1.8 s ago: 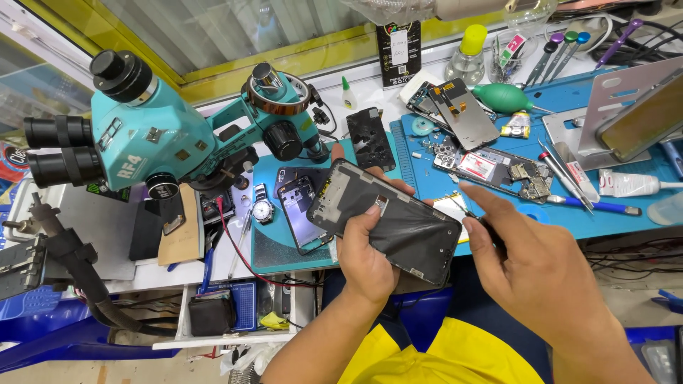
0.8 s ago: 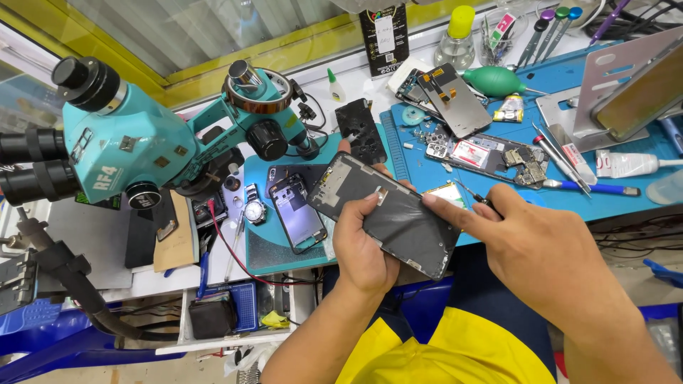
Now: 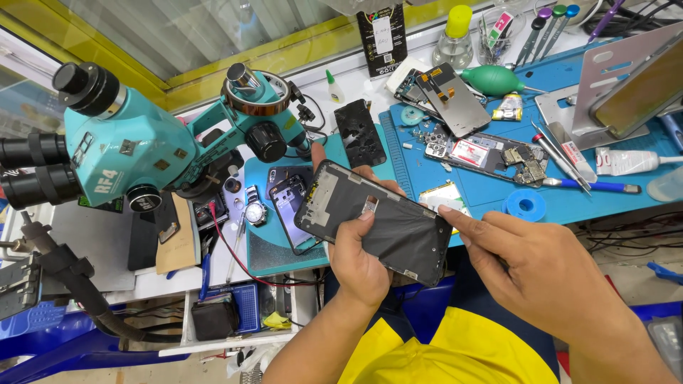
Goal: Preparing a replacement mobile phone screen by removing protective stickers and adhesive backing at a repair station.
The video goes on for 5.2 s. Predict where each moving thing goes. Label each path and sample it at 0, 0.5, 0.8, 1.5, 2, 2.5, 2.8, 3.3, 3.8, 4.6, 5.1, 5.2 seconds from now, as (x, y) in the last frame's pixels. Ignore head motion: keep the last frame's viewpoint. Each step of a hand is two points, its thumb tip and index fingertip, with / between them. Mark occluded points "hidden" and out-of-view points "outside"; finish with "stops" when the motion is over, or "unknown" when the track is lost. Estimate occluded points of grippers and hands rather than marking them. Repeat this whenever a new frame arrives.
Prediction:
black replacement phone screen: (374, 222) (375, 224) (383, 228) (380, 228) (377, 225) (378, 228) (379, 228) (382, 225) (379, 222) (390, 225) (380, 218) (375, 215)
thin black-handled blade tool: hidden hidden hidden hidden hidden hidden hidden (468, 230) (481, 202) (476, 213) (475, 201) (473, 216)
left hand: (370, 216)/(320, 158) (369, 216)/(317, 158) (379, 218)/(333, 156) (378, 217)/(333, 159) (373, 215)/(326, 155) (377, 216)/(333, 160) (374, 215)/(331, 158) (373, 212)/(349, 170) (367, 206)/(382, 175) (374, 205)/(395, 184) (371, 211)/(340, 171) (371, 207)/(316, 155)
right hand: (472, 246)/(442, 207) (466, 247)/(438, 203) (455, 242)/(443, 217) (440, 236)/(436, 219) (438, 236)/(429, 212) (433, 233)/(449, 243) (436, 237)/(442, 235) (437, 215)/(457, 241) (451, 198)/(445, 179) (434, 220)/(464, 225) (459, 192)/(445, 161) (452, 213)/(438, 178)

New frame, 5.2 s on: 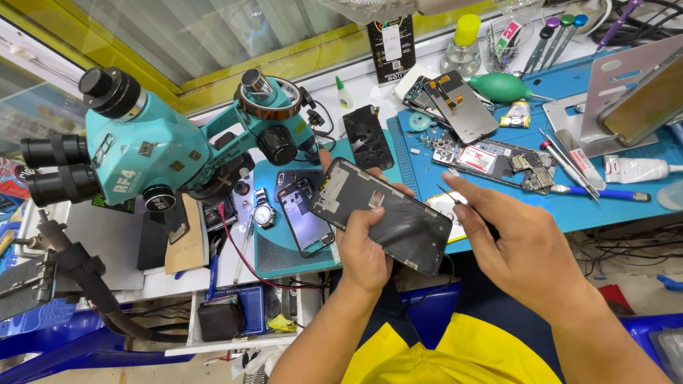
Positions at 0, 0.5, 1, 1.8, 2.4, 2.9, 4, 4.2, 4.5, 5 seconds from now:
black replacement phone screen: (383, 217) (399, 230) (385, 225) (389, 230) (387, 226) (401, 228) (395, 224) (407, 234) stops
thin black-handled blade tool: (480, 219) hidden hidden hidden hidden hidden (477, 222) (464, 218) (478, 204) (500, 181)
left hand: (379, 208)/(325, 157) (392, 221)/(389, 204) (384, 221)/(325, 162) (392, 229)/(359, 190) (386, 228)/(380, 209) (400, 226)/(391, 200) (392, 225)/(393, 219) (404, 234)/(404, 219) (408, 227)/(397, 197) (394, 227)/(401, 216)
right hand: (460, 215)/(446, 180) (469, 229)/(434, 192) (465, 241)/(439, 204) (437, 236)/(435, 222) (444, 236)/(426, 211) (443, 232)/(437, 221) (448, 214)/(440, 205) (437, 216)/(434, 209) (442, 220)/(444, 220) (482, 182)/(502, 196)

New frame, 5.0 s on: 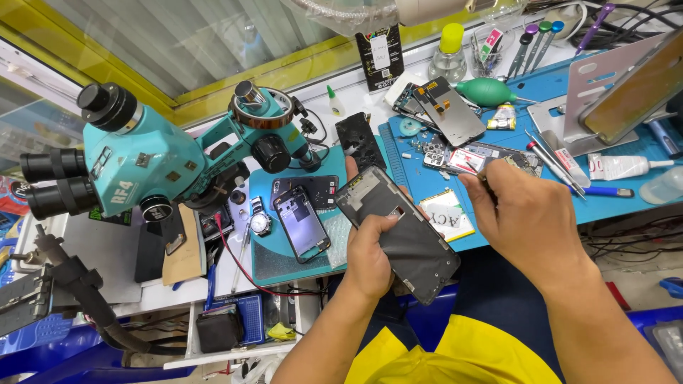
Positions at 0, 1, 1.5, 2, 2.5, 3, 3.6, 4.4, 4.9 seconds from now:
black replacement phone screen: (398, 235) (400, 240) (409, 249) (402, 245) (387, 239) (410, 248) (425, 263) (401, 228) (451, 203)
thin black-handled blade tool: (485, 181) (476, 200) (473, 220) (470, 240) (466, 260) hidden hidden (459, 246) (495, 211)
left hand: (387, 231)/(394, 220) (389, 225)/(397, 216) (401, 233)/(364, 159) (400, 252)/(401, 237) (391, 243)/(388, 230) (413, 240)/(358, 168) (421, 247)/(393, 187) (389, 205)/(338, 166) (408, 221)/(380, 204)
right hand: (467, 184)/(487, 196) (460, 207)/(460, 165) (456, 234)/(417, 190) (460, 210)/(449, 163) (443, 249)/(420, 212) (441, 235)/(421, 199) (448, 218)/(427, 186) (410, 278)/(427, 194) (449, 227)/(461, 181)

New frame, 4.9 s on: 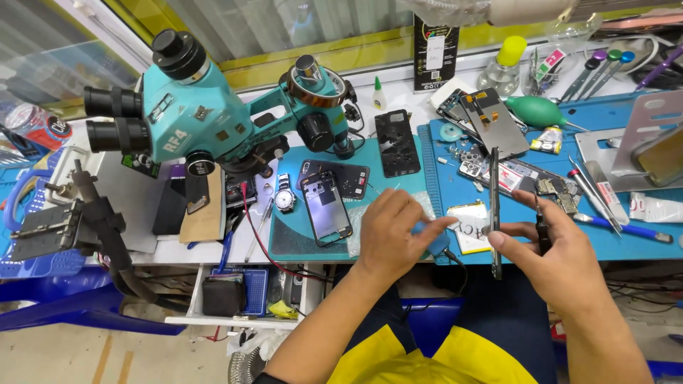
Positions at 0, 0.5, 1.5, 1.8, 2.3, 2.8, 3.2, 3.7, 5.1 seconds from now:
black replacement phone screen: (495, 213) (401, 223) (407, 249) (414, 259) (434, 270) (443, 274) (452, 277) stops
thin black-handled blade tool: (542, 229) hidden hidden (511, 259) stops
left hand: (449, 224)/(427, 201) (443, 221)/(415, 182) (451, 249)/(414, 208) (459, 257)/(423, 227) (475, 263)/(442, 244) (486, 265)/(450, 253) (486, 267)/(460, 259) (492, 263)/(456, 247) (491, 264)/(457, 249)
right hand: (492, 236)/(509, 193) (508, 240)/(504, 198) (490, 250)/(461, 192) (487, 242)/(470, 205) (484, 246)/(464, 212) (490, 248)/(471, 210) (489, 247)/(470, 213) stops

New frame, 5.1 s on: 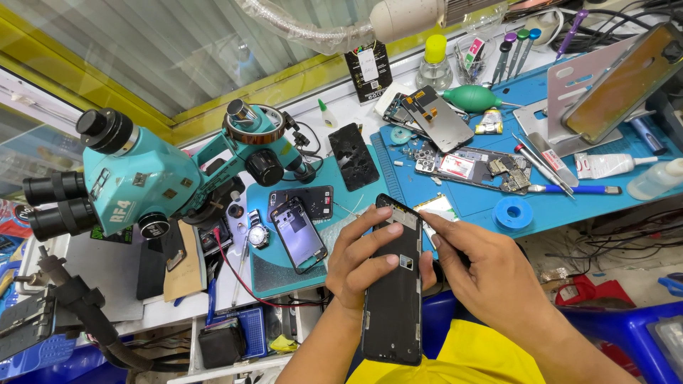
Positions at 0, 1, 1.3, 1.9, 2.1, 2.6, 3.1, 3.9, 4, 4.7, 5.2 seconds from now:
black replacement phone screen: (393, 279) (367, 268) (320, 254) (316, 275) (314, 274) (313, 274) (314, 273) (311, 270) (310, 270) (334, 262) (344, 266)
thin black-handled blade tool: (460, 254) (458, 252) (418, 257) (371, 263) (367, 264) (367, 265) (366, 264) hidden hidden (439, 196) (452, 229)
left hand: (432, 261)/(390, 257) (410, 262)/(364, 234) (354, 250)/(313, 219) (348, 272)/(307, 253) (346, 270)/(308, 251) (344, 268)/(309, 251) (345, 267)/(310, 251) (341, 267)/(308, 247) (340, 267)/(307, 247) (375, 261)/(335, 219) (390, 263)/(342, 222)
right hand: (439, 244)/(421, 212) (434, 242)/(420, 216) (480, 232)/(458, 189) (375, 271)/(373, 264) (373, 272)/(372, 271) (374, 274)/(371, 273) (372, 272)/(371, 273) (358, 257)/(355, 257) (356, 255)/(351, 253) (447, 219)/(403, 186) (434, 227)/(426, 183)

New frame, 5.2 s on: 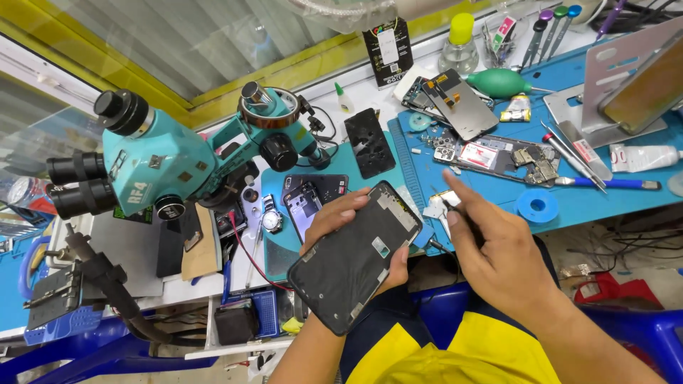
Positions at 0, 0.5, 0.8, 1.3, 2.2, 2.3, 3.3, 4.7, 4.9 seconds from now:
black replacement phone screen: (355, 257) (376, 269) (390, 271) (395, 273) (338, 245) (335, 249) (332, 247) (392, 298) (383, 297)
thin black-handled blade tool: (470, 222) (454, 241) (453, 242) (457, 230) (463, 212) (472, 216) (460, 208) (462, 257) (462, 256)
left hand: (403, 255)/(354, 211) (422, 263)/(377, 228) (434, 259)/(393, 237) (441, 265)/(401, 236) (369, 261)/(340, 187) (368, 259)/(334, 188) (365, 260)/(331, 190) (439, 291)/(397, 245) (435, 297)/(394, 237)
right hand: (451, 219)/(444, 173) (431, 228)/(410, 197) (432, 230)/(415, 201) (435, 230)/(424, 203) (477, 230)/(430, 191) (464, 233)/(429, 207) (467, 221)/(424, 189) (436, 247)/(422, 222) (437, 249)/(428, 228)

